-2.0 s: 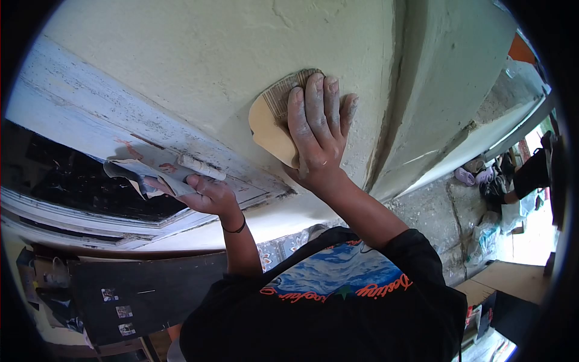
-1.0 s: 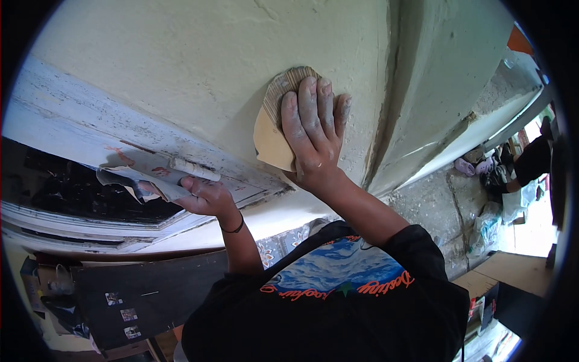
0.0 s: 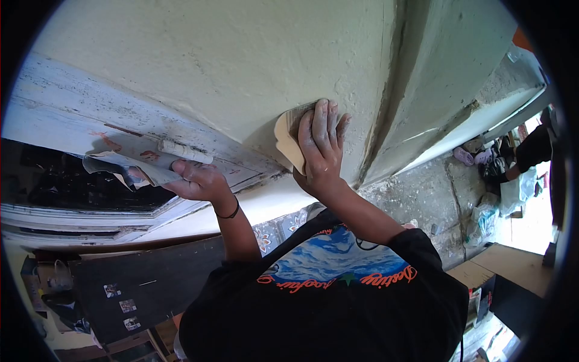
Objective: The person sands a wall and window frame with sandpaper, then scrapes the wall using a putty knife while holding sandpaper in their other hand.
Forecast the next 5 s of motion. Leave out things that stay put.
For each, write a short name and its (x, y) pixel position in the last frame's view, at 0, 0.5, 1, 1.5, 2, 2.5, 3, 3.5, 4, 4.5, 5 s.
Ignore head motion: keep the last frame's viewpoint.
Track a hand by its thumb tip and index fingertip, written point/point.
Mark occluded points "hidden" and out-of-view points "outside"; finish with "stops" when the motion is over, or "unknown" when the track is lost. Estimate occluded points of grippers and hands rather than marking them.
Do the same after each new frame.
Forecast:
smaller grey sandpaper sheet with tan backing: (297, 134) (303, 138) (306, 148) (307, 142) (308, 136) (301, 149) (303, 147) (301, 140) (302, 141) (296, 137) (303, 140)
right hand: (292, 146)/(298, 115) (299, 150)/(302, 123) (308, 160)/(308, 133) (309, 154)/(312, 127) (303, 149)/(308, 121) (304, 156)/(307, 135) (303, 159)/(307, 135) (299, 150)/(305, 121) (300, 153)/(304, 122) (295, 150)/(299, 119) (300, 152)/(305, 119)

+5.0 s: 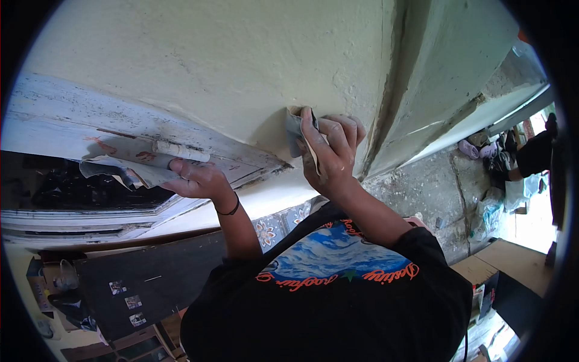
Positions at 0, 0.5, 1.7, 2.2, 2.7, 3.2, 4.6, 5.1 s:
smaller grey sandpaper sheet with tan backing: (301, 136) (300, 132) (313, 138) (354, 166) (338, 194) (310, 239) (351, 203) (309, 215)
larger grey sandpaper sheet with tan backing: (128, 172) (128, 172) (128, 172) (136, 173) (204, 203) (253, 244) (353, 157) (322, 172)
left hand: (171, 165)/(144, 168) (174, 164)/(146, 168) (172, 164)/(143, 166) (176, 172)/(154, 163) (218, 231)/(224, 214) (244, 261)/(256, 253) (321, 193)/(337, 178) (279, 192)/(298, 184)
right hand: (299, 147)/(303, 113) (301, 144)/(304, 109) (318, 147)/(317, 118) (366, 159)/(347, 154) (348, 188)/(325, 174) (316, 236)/(302, 226) (357, 204)/(362, 188) (365, 176)/(362, 173)

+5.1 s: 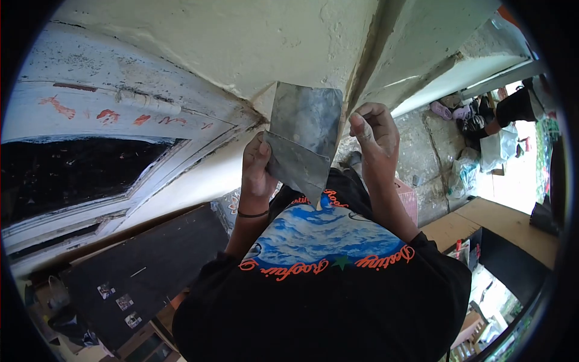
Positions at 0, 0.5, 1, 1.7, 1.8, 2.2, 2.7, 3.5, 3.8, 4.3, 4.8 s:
smaller grey sandpaper sheet with tan backing: (297, 167) (291, 164) (289, 173) (199, 162) (181, 158) (181, 145) stops
larger grey sandpaper sheet with tan backing: (306, 118) (301, 119) (323, 147) (311, 81) (304, 79) (299, 86) (292, 87) (293, 83) (285, 88) (287, 91) (290, 93)
left hand: (261, 143)/(280, 135) (262, 138)/(278, 138) (300, 131)/(316, 144) (169, 149)/(184, 128) (150, 159)/(152, 136) (152, 149)/(149, 138) (157, 147)/(157, 138) stops
right hand: (356, 115)/(351, 114) (322, 132)/(320, 135) (328, 129)/(331, 121) (316, 66)/(330, 47) (312, 62)/(325, 40) (307, 69)/(316, 45) (297, 71)/(305, 52) (305, 56)/(315, 45) (301, 57)/(319, 49) (304, 61)/(312, 55) (305, 53)/(310, 48)

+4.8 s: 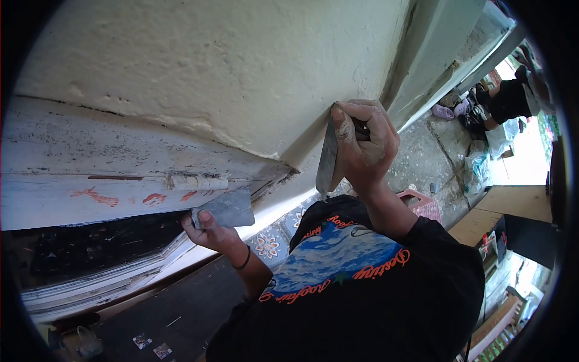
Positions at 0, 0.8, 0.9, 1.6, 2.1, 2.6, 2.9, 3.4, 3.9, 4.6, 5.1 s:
smaller grey sandpaper sheet with tan backing: (226, 209) (226, 209) (226, 208) (227, 209) (227, 208) (229, 207) (229, 208) (230, 210) (231, 213) (305, 226) hidden
larger grey sandpaper sheet with tan backing: (330, 156) (333, 155) (339, 159) (344, 174) (348, 176) (350, 174) (346, 171) (349, 171) (337, 186) (342, 188) (326, 184)
left hand: (202, 215)/(192, 203) (201, 214)/(193, 204) (202, 213)/(194, 203) (202, 216)/(194, 204) (202, 216)/(197, 203) (206, 214)/(199, 202) (206, 215)/(200, 205) (207, 215)/(203, 203) (209, 214)/(206, 203) (318, 226)/(304, 203) (303, 216)/(296, 191)
right hand: (337, 114)/(341, 109) (338, 117)/(343, 111) (338, 116)/(343, 110) (340, 112)/(342, 115) (340, 112)/(343, 115) (348, 106)/(350, 109) (339, 112)/(342, 113) (342, 113)/(346, 116) (325, 133)/(330, 130) (359, 125)/(353, 121) (392, 118)/(373, 111)

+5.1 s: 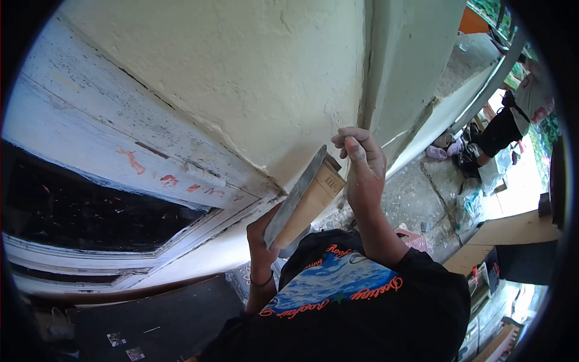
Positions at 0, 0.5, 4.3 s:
left hand: (284, 224)/(280, 202) (286, 219)/(271, 197) (185, 260)/(155, 254)
right hand: (349, 139)/(339, 136) (281, 242)/(287, 186) unknown

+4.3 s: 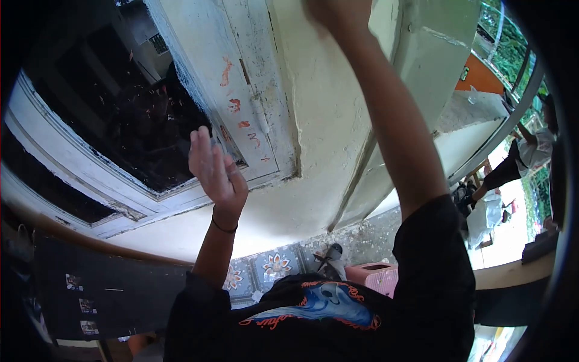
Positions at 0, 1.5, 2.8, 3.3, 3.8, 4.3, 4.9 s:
larger grey sandpaper sheet with tan backing: hidden hidden hidden (299, 65) hidden hidden outside
left hand: (231, 159)/(213, 138) (265, 120)/(280, 104) unknown

